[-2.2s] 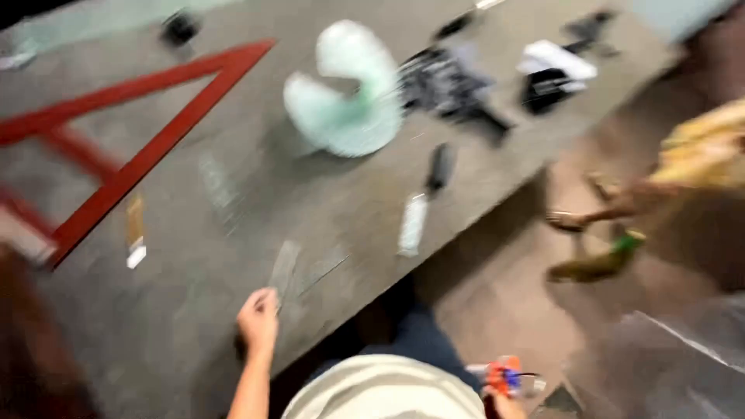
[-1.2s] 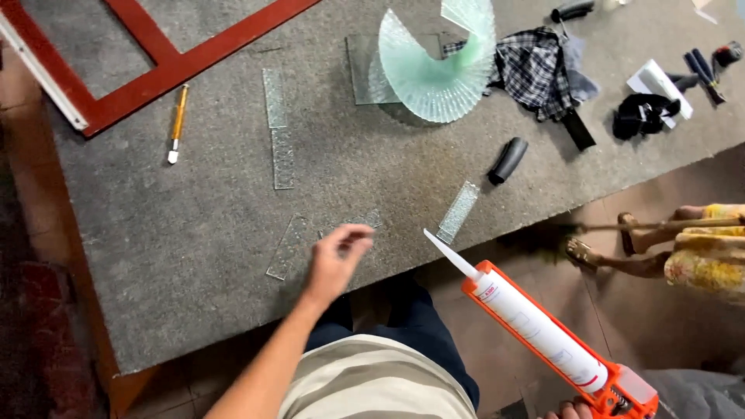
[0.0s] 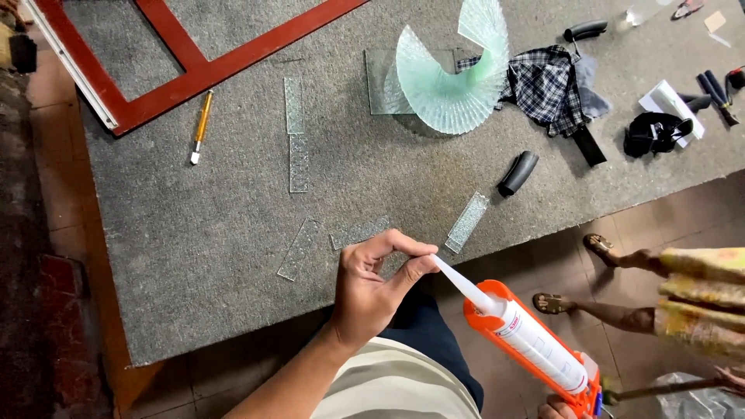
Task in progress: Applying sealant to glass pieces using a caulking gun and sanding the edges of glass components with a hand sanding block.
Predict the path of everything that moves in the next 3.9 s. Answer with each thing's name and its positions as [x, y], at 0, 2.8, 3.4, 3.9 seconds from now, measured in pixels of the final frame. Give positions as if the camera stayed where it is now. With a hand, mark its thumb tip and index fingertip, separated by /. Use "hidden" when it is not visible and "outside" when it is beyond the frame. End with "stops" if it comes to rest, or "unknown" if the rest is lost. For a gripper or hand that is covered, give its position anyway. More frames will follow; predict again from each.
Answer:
orange caulking gun: [541, 349] hidden [485, 278] [455, 283]
left hand: [436, 260]/[435, 257] [315, 267]/[285, 258] [302, 260]/[285, 258] [299, 260]/[284, 258]

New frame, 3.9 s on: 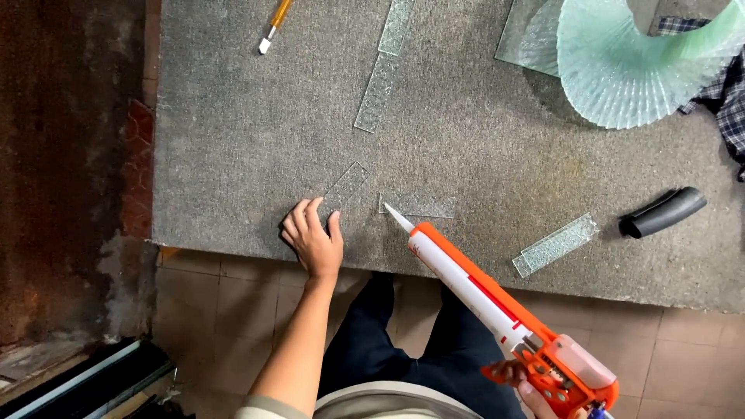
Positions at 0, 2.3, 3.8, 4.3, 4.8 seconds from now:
orange caulking gun: [501, 317] [560, 329] [728, 185] [678, 222] [678, 222]
textured glass strip: [343, 190] [343, 190] hidden [440, 255] [432, 194]
left hand: [335, 210]/[320, 200] [339, 212]/[324, 199] [350, 234]/[355, 228] [417, 241]/[427, 240] [365, 208]/[362, 200]
right hand: [519, 383]/[538, 336] [641, 409]/[585, 401] [687, 285]/[728, 229] [463, 238]/[458, 226] [441, 182]/[440, 183]

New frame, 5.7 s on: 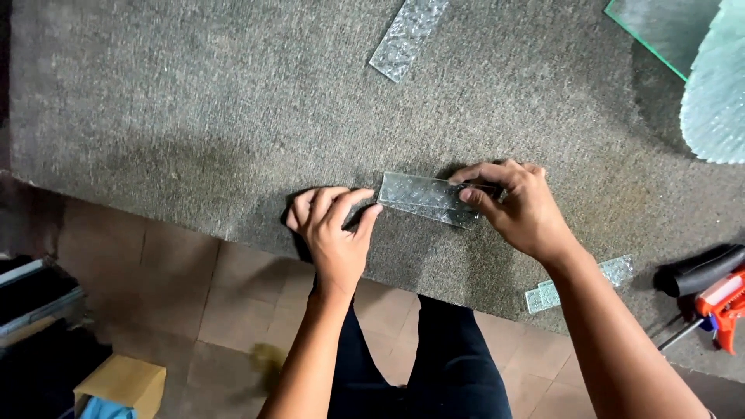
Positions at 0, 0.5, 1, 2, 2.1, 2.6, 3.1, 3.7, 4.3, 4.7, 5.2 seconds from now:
left hand: [380, 204]/[370, 195] [381, 205]/[372, 197] [381, 201]/[373, 202] [380, 200]/[377, 203] [380, 201]/[377, 204] [379, 199]/[378, 203] [378, 198]/[379, 202] [374, 199]/[375, 203] [375, 202]/[376, 199] [369, 198]/[371, 198] [369, 198]/[383, 166]
right hand: [457, 187]/[453, 183] [452, 190]/[450, 186] [451, 189]/[449, 184] [458, 190]/[455, 187] [459, 189]/[456, 185] [462, 189]/[463, 185] [463, 189]/[469, 187] [470, 185]/[471, 176] [485, 217]/[497, 185] [468, 226]/[490, 180] [453, 229]/[477, 177]

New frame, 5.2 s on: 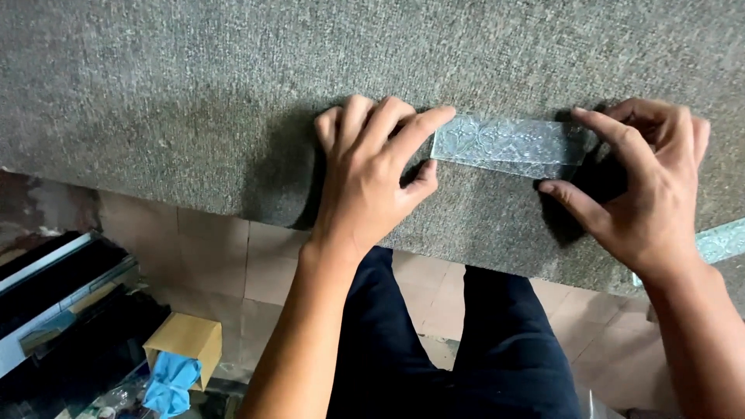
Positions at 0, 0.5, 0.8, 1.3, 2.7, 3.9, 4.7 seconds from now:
textured glass strip: [508, 140] [510, 142] [512, 145] [493, 147] [473, 146] [498, 148] [508, 147]
left hand: [425, 158]/[447, 111] [427, 156]/[440, 114] [421, 156]/[434, 102] [434, 157]/[433, 110] [446, 154]/[435, 112] [431, 163]/[424, 163] [428, 165]/[430, 114]
right hand: [541, 190]/[581, 114] [539, 189]/[577, 118] [568, 182]/[607, 115] [603, 171]/[623, 121] [588, 180]/[614, 125] [604, 166]/[603, 149] [566, 181]/[604, 126]

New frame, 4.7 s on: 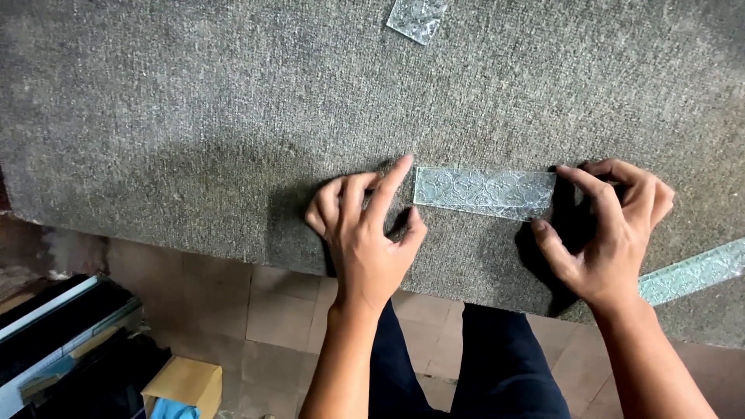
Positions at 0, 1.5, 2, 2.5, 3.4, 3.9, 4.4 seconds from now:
textured glass strip: [484, 187] [466, 184] [387, 148] [319, 133] stops
textured glass strip: [481, 200] [461, 197] [382, 162] [316, 147] stops
textured glass strip: [693, 274] [693, 274] [693, 274] [693, 274] [676, 263] [606, 224] [599, 138]
textured glass strip: [684, 279] [684, 279] [684, 279] [684, 279] outside [636, 264] [654, 257]
left hand: [409, 207]/[407, 164] [329, 225]/[330, 202] [325, 231]/[326, 205] [450, 43]/outside [643, 284]/[673, 248] [607, 228]/[601, 237] [581, 147]/[603, 132]
right hand: [536, 218]/[564, 169] [521, 221]/[534, 219] [444, 191]/[450, 189] [446, 289]/[444, 268] outside [645, 264]/[674, 237] outside

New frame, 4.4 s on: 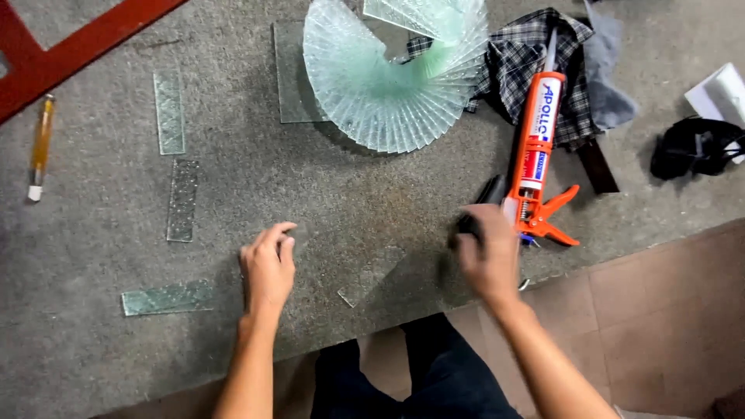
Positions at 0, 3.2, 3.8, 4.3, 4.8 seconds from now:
orange caulking gun: [536, 161] hidden hidden [606, 318] [665, 143]
textured glass strip: [300, 228] [282, 245] stops
left hand: [289, 238]/[296, 227] [306, 316]/[303, 291] [306, 316]/[303, 291] [304, 318]/[302, 293] [282, 271]/[255, 246]

